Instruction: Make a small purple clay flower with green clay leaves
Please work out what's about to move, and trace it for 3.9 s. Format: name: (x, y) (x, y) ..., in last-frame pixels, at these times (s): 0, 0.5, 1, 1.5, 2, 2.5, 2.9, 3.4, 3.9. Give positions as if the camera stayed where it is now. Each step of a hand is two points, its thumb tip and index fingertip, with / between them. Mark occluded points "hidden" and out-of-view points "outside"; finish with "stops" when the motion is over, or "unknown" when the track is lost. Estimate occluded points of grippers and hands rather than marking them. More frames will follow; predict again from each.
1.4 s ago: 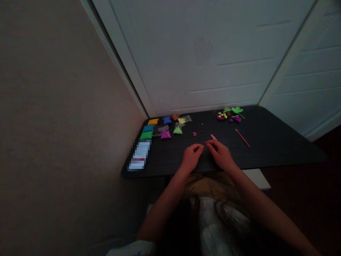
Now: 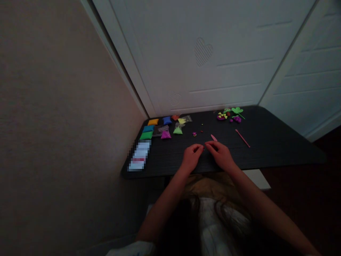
small green clay piece: hidden (228, 153) (215, 153) (212, 155) hidden hidden hidden (213, 157) (212, 151)
right hand: (208, 146)/(206, 145) (229, 153)/(225, 156) (214, 156)/(213, 156) (213, 156)/(213, 154) (215, 161)/(211, 154) (215, 163)/(211, 157) (216, 163)/(212, 158) (215, 159)/(213, 157) (215, 154)/(213, 150)

